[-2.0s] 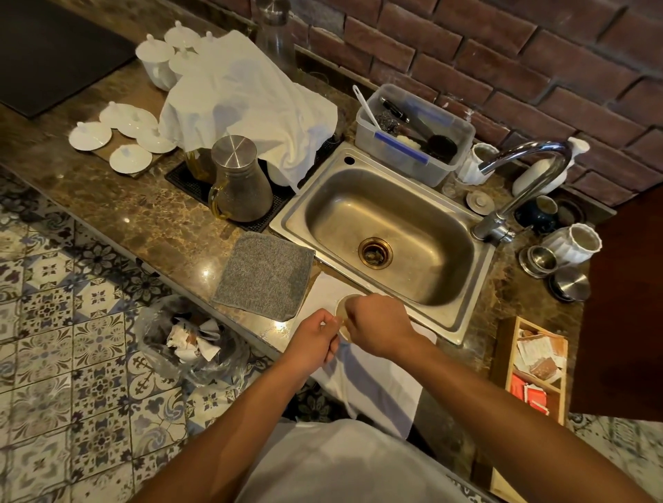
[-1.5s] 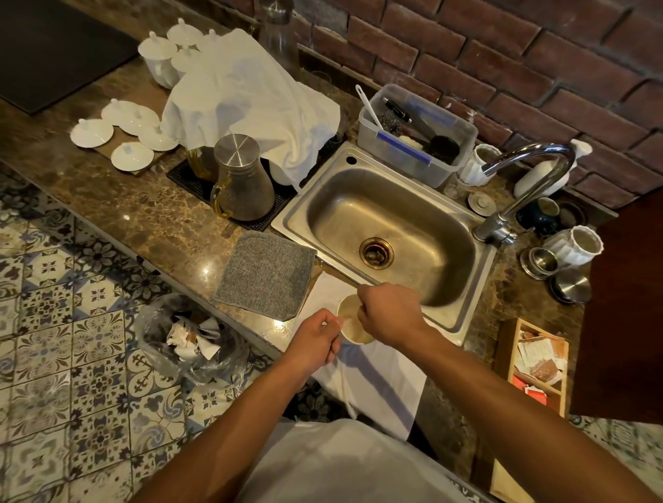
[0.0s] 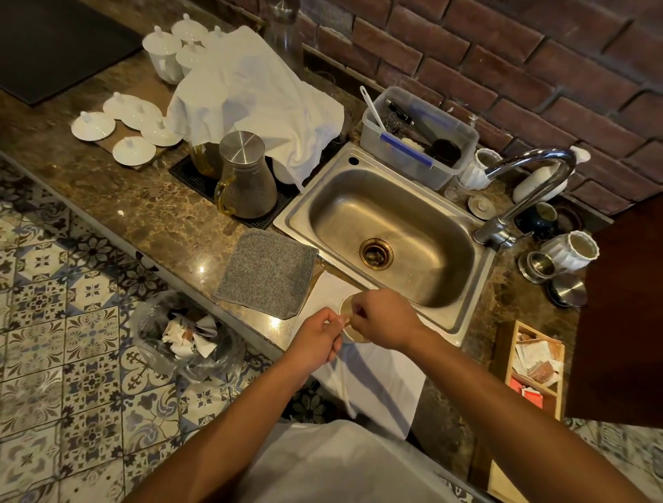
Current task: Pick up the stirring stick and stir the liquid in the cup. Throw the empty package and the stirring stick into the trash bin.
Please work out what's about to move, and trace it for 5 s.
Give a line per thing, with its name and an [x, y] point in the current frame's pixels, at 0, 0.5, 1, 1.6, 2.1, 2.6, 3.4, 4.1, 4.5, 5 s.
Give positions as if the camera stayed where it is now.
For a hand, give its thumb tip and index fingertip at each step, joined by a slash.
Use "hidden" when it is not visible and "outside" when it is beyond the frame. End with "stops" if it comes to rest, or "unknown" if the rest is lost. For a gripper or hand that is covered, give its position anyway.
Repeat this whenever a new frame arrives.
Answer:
wooden stirring stick: [349, 319] [351, 321] [351, 318] [357, 314] [357, 318] [397, 321] [425, 328] [400, 357] [395, 358] [394, 357]
right hand: [355, 317]/[362, 322] [359, 316]/[365, 319] [357, 311]/[362, 316] [369, 303]/[373, 309] [365, 312]/[371, 314] [435, 322]/[435, 338] [463, 340]/[461, 354] [395, 384]/[391, 393] [388, 384]/[382, 400] [387, 384]/[382, 402]

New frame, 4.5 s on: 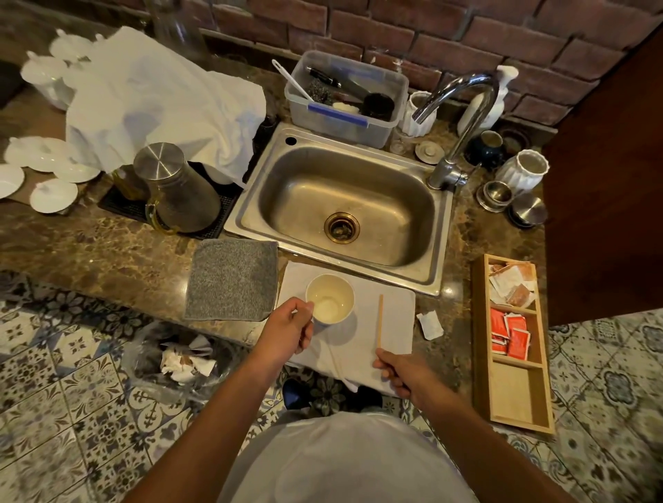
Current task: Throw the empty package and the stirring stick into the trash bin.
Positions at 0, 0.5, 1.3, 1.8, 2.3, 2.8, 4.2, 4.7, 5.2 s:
left hand: [312, 304]/[311, 322] [313, 303]/[313, 319] [321, 324]/[307, 283] [330, 322]/[316, 276] [324, 321]/[309, 278] [328, 320]/[307, 279] [428, 313]/[430, 296] [433, 316]/[420, 304] [428, 320]/[418, 319]
right hand: [378, 351]/[376, 368] [377, 351]/[376, 369] [338, 325]/[340, 270] [339, 323]/[336, 276] [337, 318]/[332, 272] [332, 317]/[328, 271] [444, 335]/[465, 329] [447, 345]/[458, 339] [443, 331]/[451, 328]

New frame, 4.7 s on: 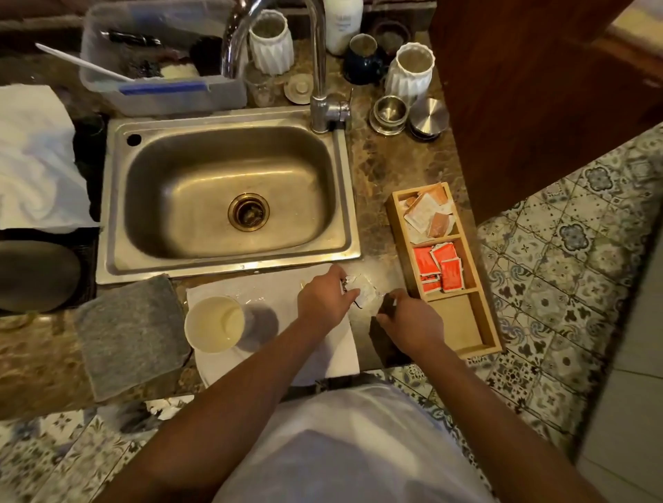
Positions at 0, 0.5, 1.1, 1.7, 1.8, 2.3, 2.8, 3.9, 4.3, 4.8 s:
empty white paper packet: [363, 291] [363, 292] [361, 289] [328, 283] [323, 286] [278, 304] [188, 325] outside outside outside
small torn white paper strip: hidden hidden hidden [363, 300] [362, 298] [352, 305] [283, 276] [58, 443] [15, 502] [36, 492]
left hand: [358, 285]/[343, 274] [356, 289]/[347, 290] [355, 290]/[353, 302] [321, 292]/[318, 312] [316, 295]/[313, 316] [269, 315]/[270, 336] [180, 336]/[188, 352] outside outside outside
right hand: [380, 309]/[391, 295] [373, 295]/[382, 286] [371, 292]/[374, 300] [367, 292]/[371, 290] [367, 294]/[373, 289] [357, 302]/[361, 309] [288, 283]/[290, 290] [84, 452]/[103, 440] [38, 501]/[52, 502] [51, 493]/[59, 498]

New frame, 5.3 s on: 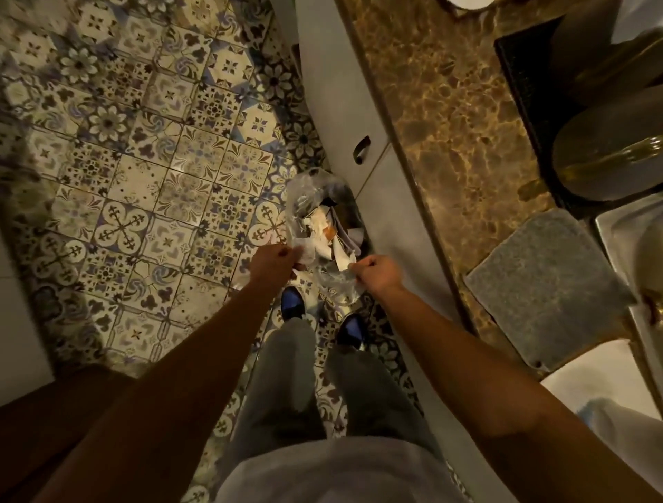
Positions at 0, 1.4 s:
empty white paper packet: [304, 251] [318, 242]
small torn white paper strip: [349, 272] [330, 248]
left hand: [301, 246]/[301, 261] [316, 236]/[315, 243]
right hand: [349, 266]/[353, 273] [328, 244]/[331, 251]

